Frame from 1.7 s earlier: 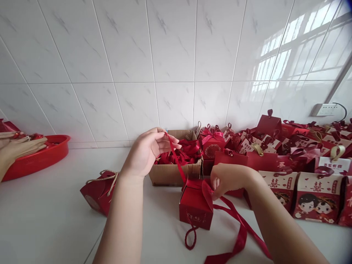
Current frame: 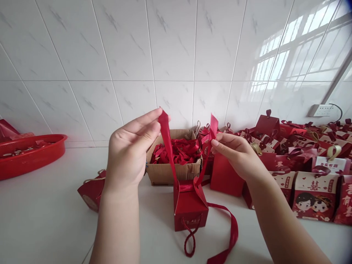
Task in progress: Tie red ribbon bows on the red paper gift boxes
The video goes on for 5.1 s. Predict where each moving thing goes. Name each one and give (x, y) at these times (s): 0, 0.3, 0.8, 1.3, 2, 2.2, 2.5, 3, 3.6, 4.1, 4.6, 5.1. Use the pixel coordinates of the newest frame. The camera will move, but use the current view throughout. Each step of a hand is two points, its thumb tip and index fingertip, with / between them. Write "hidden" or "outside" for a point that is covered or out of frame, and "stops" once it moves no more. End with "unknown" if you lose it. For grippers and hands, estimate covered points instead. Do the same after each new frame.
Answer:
red cube gift box with cord handle: (190, 207) (189, 208) (190, 206) (190, 207) (191, 207) (191, 207) (190, 208) (197, 209) (191, 201) (193, 203) stops
red satin ribbon: (176, 176) (175, 172) (183, 157) (185, 156) (186, 157) (181, 161) (177, 161) (180, 162) (176, 159) (179, 160) (182, 160) (196, 141)
left hand: (160, 124)/(158, 112) (171, 127)/(165, 114) (186, 129)/(173, 136) (190, 132)/(186, 126) (189, 134)/(190, 134) (184, 133)/(185, 134) (181, 140)/(181, 143) (176, 134)/(175, 135) (172, 131)/(171, 134) (180, 132)/(179, 136) (183, 131)/(185, 135) (198, 140)/(200, 146)
right hand: (212, 142)/(211, 148) (206, 140)/(207, 147) (189, 144)/(183, 151) (192, 139)/(185, 143) (193, 140)/(184, 143) (197, 139)/(192, 141) (211, 133)/(209, 135) (215, 129)/(211, 130) (217, 127)/(214, 128) (211, 131)/(209, 132) (211, 130)/(210, 129) (201, 139)/(194, 140)

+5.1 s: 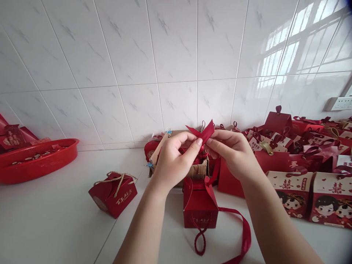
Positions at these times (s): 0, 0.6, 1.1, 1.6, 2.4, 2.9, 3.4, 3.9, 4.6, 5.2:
red satin ribbon: (201, 141) (199, 147) (198, 156) (195, 156) (195, 153) (199, 152) (199, 174) (199, 186) (199, 189) (199, 192)
left hand: (204, 140)/(206, 146) (202, 143)/(193, 144) (197, 147)/(200, 157) unknown
right hand: (207, 139)/(199, 140) (204, 138)/(200, 143) (207, 148)/(207, 156) (204, 152)/(198, 154) (211, 144)/(210, 152) (206, 147)/(219, 158) (242, 160)/(240, 169) (243, 161)/(242, 172) (211, 180)/(221, 188) (205, 185)/(222, 196)

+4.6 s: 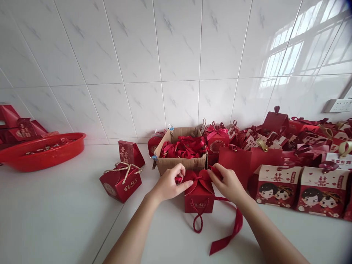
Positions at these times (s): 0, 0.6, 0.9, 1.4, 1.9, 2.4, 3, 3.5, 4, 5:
red cube gift box with cord handle: (199, 194) (199, 193) (198, 195) (199, 195) (198, 194) (196, 197) (196, 199) (198, 201) (199, 202) (201, 202)
red satin ribbon: (197, 178) (197, 181) (198, 182) (198, 182) (197, 182) (199, 185) (200, 187) (201, 187) (204, 181) (196, 182)
left hand: (191, 182)/(184, 179) (191, 182)/(177, 185) (190, 183)/(173, 182) (190, 183)/(171, 180) (193, 182)/(177, 188) (190, 182)/(179, 192) (190, 183)/(178, 191) (193, 188)/(178, 199) (189, 190)/(182, 179) (191, 177)/(180, 186)
right hand: (208, 171)/(217, 178) (203, 175)/(217, 185) (205, 174)/(219, 185) (204, 174)/(215, 186) (201, 175)/(217, 187) (216, 162)/(215, 192) (206, 196)/(216, 200) (210, 178)/(216, 185) (209, 183)/(199, 174) (201, 179)/(201, 184)

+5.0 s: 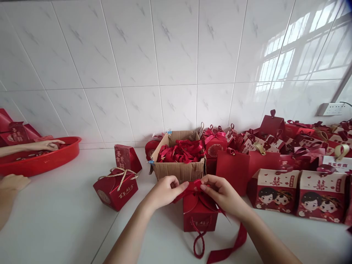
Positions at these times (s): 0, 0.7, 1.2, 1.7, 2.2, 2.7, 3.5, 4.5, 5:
red cube gift box with cord handle: (200, 210) (198, 208) (205, 208) (202, 210) (200, 212) (199, 212) (197, 214) (190, 213) (196, 212)
red satin ribbon: (194, 188) (196, 186) (197, 189) (199, 181) (198, 184) (195, 187) (195, 191) (198, 195) (200, 196)
left hand: (189, 183)/(178, 192) (191, 187)/(180, 193) (202, 187)/(192, 198) (192, 174)/(192, 182) (197, 188)/(193, 189) (196, 187)/(192, 189) (191, 186)/(191, 189) (193, 193)/(193, 192) (192, 190)/(192, 191)
right hand: (200, 185)/(200, 190) (200, 183)/(201, 190) (199, 186)/(196, 190) (198, 185)/(197, 194) (199, 186)/(203, 184) (198, 191)/(193, 188) (195, 192)/(195, 199) (197, 198)/(192, 194) (202, 191)/(202, 188)

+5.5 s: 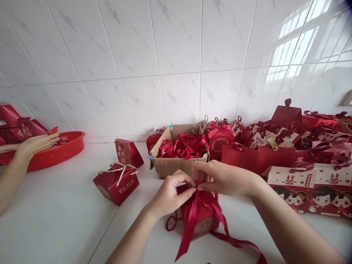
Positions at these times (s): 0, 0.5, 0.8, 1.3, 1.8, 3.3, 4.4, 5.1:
left hand: (193, 189)/(195, 190) (188, 183)/(190, 185) (189, 191)/(191, 193) (193, 191)/(190, 198) (192, 186)/(185, 191) (202, 188)/(184, 193) (203, 188)/(183, 191) (205, 192)/(188, 196)
right hand: (202, 187)/(198, 185) (205, 189)/(191, 202) (206, 191)/(192, 206) (207, 190)/(191, 206) (207, 194)/(194, 204) (208, 179)/(206, 183) (206, 190)/(219, 187) (217, 182)/(228, 179)

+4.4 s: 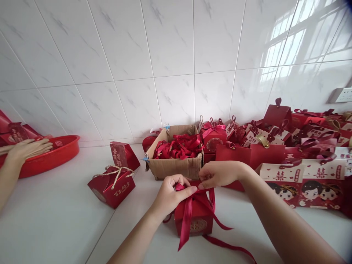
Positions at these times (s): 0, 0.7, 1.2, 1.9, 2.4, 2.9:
plain red tent-shaped gift box: (233, 155) (233, 155) (235, 163) (276, 108) (296, 108) outside
left hand: (197, 188)/(178, 191) (199, 191)/(182, 195) (194, 182)/(190, 191) stops
right hand: (200, 189)/(213, 185) (210, 181)/(221, 178) (237, 145)/(238, 146) (302, 112)/(311, 117) (320, 114)/(332, 120) outside

